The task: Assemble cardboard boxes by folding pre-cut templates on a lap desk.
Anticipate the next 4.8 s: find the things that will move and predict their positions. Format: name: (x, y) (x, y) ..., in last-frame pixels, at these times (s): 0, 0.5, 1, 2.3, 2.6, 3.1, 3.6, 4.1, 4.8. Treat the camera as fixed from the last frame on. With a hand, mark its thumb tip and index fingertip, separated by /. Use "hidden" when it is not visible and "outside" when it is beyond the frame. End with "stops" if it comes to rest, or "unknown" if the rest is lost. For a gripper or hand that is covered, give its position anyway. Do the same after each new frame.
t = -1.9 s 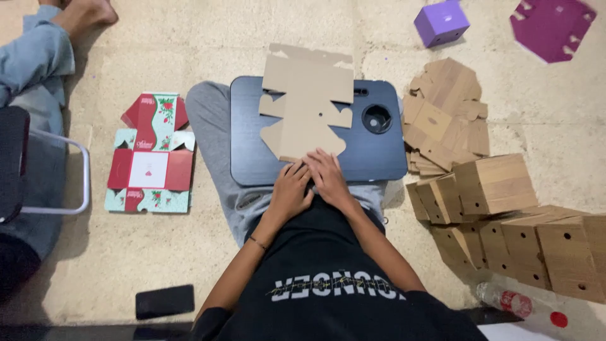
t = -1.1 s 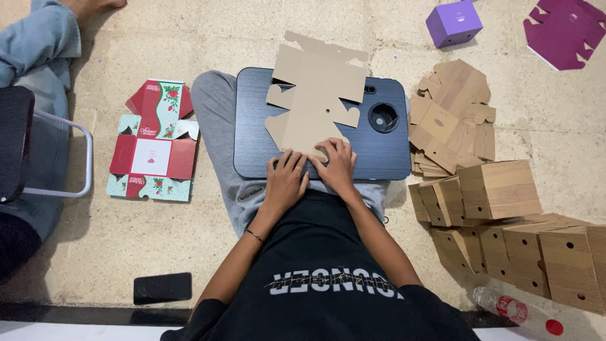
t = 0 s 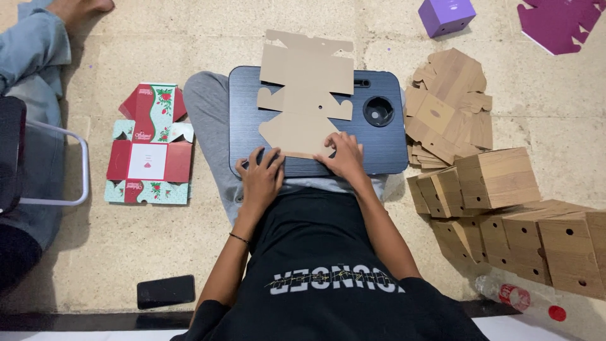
brown wood-grain cardboard box template: (306, 97) (304, 97) (306, 98) (304, 117) (305, 117) (305, 118) stops
left hand: (280, 166)/(283, 158) (294, 170)/(299, 159) (287, 168)/(288, 159) (297, 120)/(290, 120) (300, 126)/(299, 125) (312, 146)/(304, 124) (297, 171)/(284, 126) (312, 174)/(305, 127) (299, 174)/(293, 130)
right hand: (315, 157)/(326, 148) (308, 158)/(326, 148) (316, 165)/(319, 155) (313, 119)/(322, 121) (313, 120)/(322, 123) (312, 154)/(315, 124) (325, 172)/(324, 127) (319, 174)/(315, 130) (323, 174)/(321, 131)

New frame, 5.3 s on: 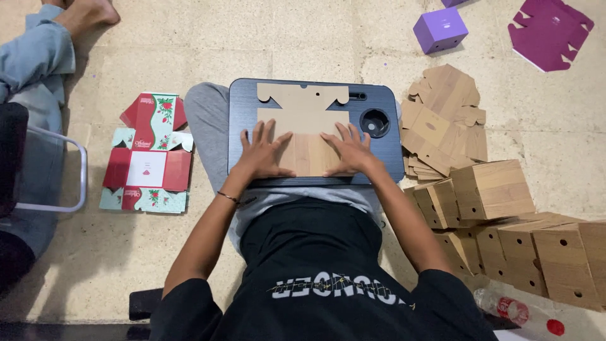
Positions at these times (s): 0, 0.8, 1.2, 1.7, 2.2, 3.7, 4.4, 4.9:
left hand: (297, 178)/(290, 135) (293, 178)/(289, 137) (309, 178)/(307, 136) (296, 177)/(289, 135) (306, 181)/(301, 140) (283, 155)/(290, 160) (297, 156)/(305, 171) (280, 156)/(293, 166)
right hand: (323, 179)/(323, 137) (326, 180)/(325, 138) (308, 179)/(307, 138) (321, 180)/(321, 136) (311, 152)/(316, 140) (306, 184)/(303, 192) (318, 158)/(307, 169) (324, 156)/(309, 167)

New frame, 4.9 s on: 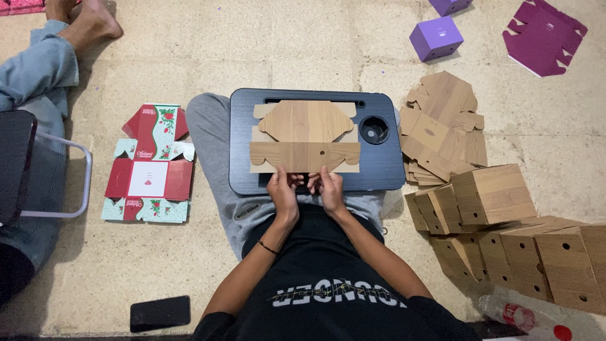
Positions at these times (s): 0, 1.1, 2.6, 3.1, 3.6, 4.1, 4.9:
brown wood-grain cardboard box template: (305, 136) (295, 154) (288, 178) (287, 186) (315, 167) (315, 161) (314, 159)
left hand: (279, 165)/(292, 175) (274, 167)/(279, 183) (243, 169)/(269, 155) (249, 167)/(278, 154) (255, 162)/(294, 154) (300, 182)/(304, 181) (289, 184)/(296, 182)
right hand: (322, 165)/(308, 176) (311, 147)/(325, 125) (324, 166)/(321, 163) (316, 189)/(313, 181) (324, 179)/(320, 177) (316, 179)/(316, 189) (315, 182)/(307, 187)

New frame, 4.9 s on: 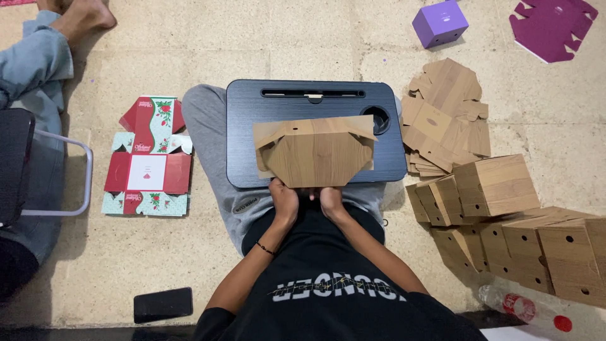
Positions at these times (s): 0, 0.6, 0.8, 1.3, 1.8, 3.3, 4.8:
brown wood-grain cardboard box template: (314, 151) (305, 150) (309, 151) (315, 145) (305, 151) (277, 153) (271, 158)
left hand: (290, 176)/(297, 175) (295, 166)/(297, 159) (295, 168)/(298, 162) (307, 176)/(306, 181) (299, 159)/(292, 143) (310, 138)/(315, 131) (326, 133)/(322, 135)
right hand: (316, 175)/(308, 179) (323, 172)/(314, 178) (320, 170)/(312, 176) (327, 161)/(318, 167) (333, 160)/(335, 171) (346, 137)/(339, 124) (338, 130)/(338, 137)

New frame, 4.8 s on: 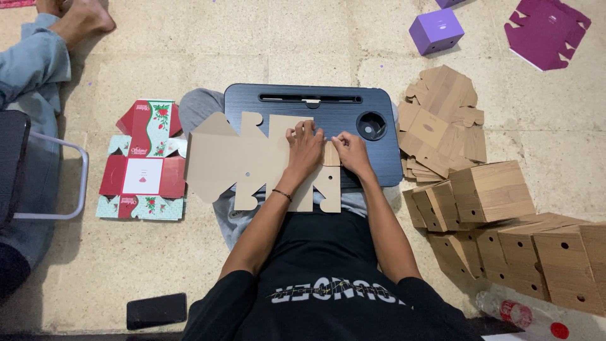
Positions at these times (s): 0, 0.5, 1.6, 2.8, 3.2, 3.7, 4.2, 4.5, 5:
brown wood-grain cardboard box template: (268, 163) (270, 163) (283, 159) (281, 159) stops
left hand: (323, 139)/(319, 141) (324, 137)/(318, 142) (309, 151)/(311, 139) (308, 154)/(305, 137) (309, 155)/(304, 137) (310, 155)/(305, 137) (309, 157)/(304, 139) (332, 119)/(324, 98) (329, 81)/(315, 90)
right hand: (335, 136)/(335, 143) (335, 137)/(338, 146) (321, 146)/(321, 138) (312, 150)/(311, 136) (354, 130)/(358, 125) (377, 132)/(395, 129) (379, 115)/(396, 121) (388, 115)/(397, 128) (377, 122)/(400, 119)

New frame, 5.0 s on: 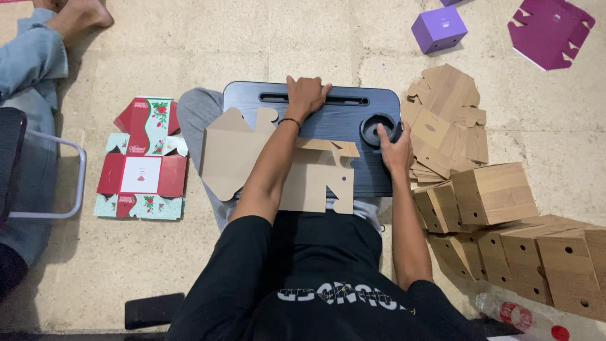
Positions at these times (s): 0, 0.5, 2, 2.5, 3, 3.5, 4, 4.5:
dark blue lap desk: (312, 138) (309, 135) (307, 137) (310, 144) (312, 147) (300, 144) (290, 150) (284, 149)
left hand: (331, 83)/(317, 91) (332, 74)/(317, 86) (332, 76)/(316, 93) (324, 94)/(316, 95) (312, 89)/(306, 82) (302, 84)/(284, 98) (291, 90)/(273, 102) (285, 87)/(269, 100)
right hand: (380, 125)/(403, 122) (357, 125)/(365, 106) (380, 99)/(409, 91) (382, 108)/(398, 114) (383, 109)/(399, 119) (368, 100)/(386, 107) (348, 111)/(369, 100) (337, 114)/(353, 101)

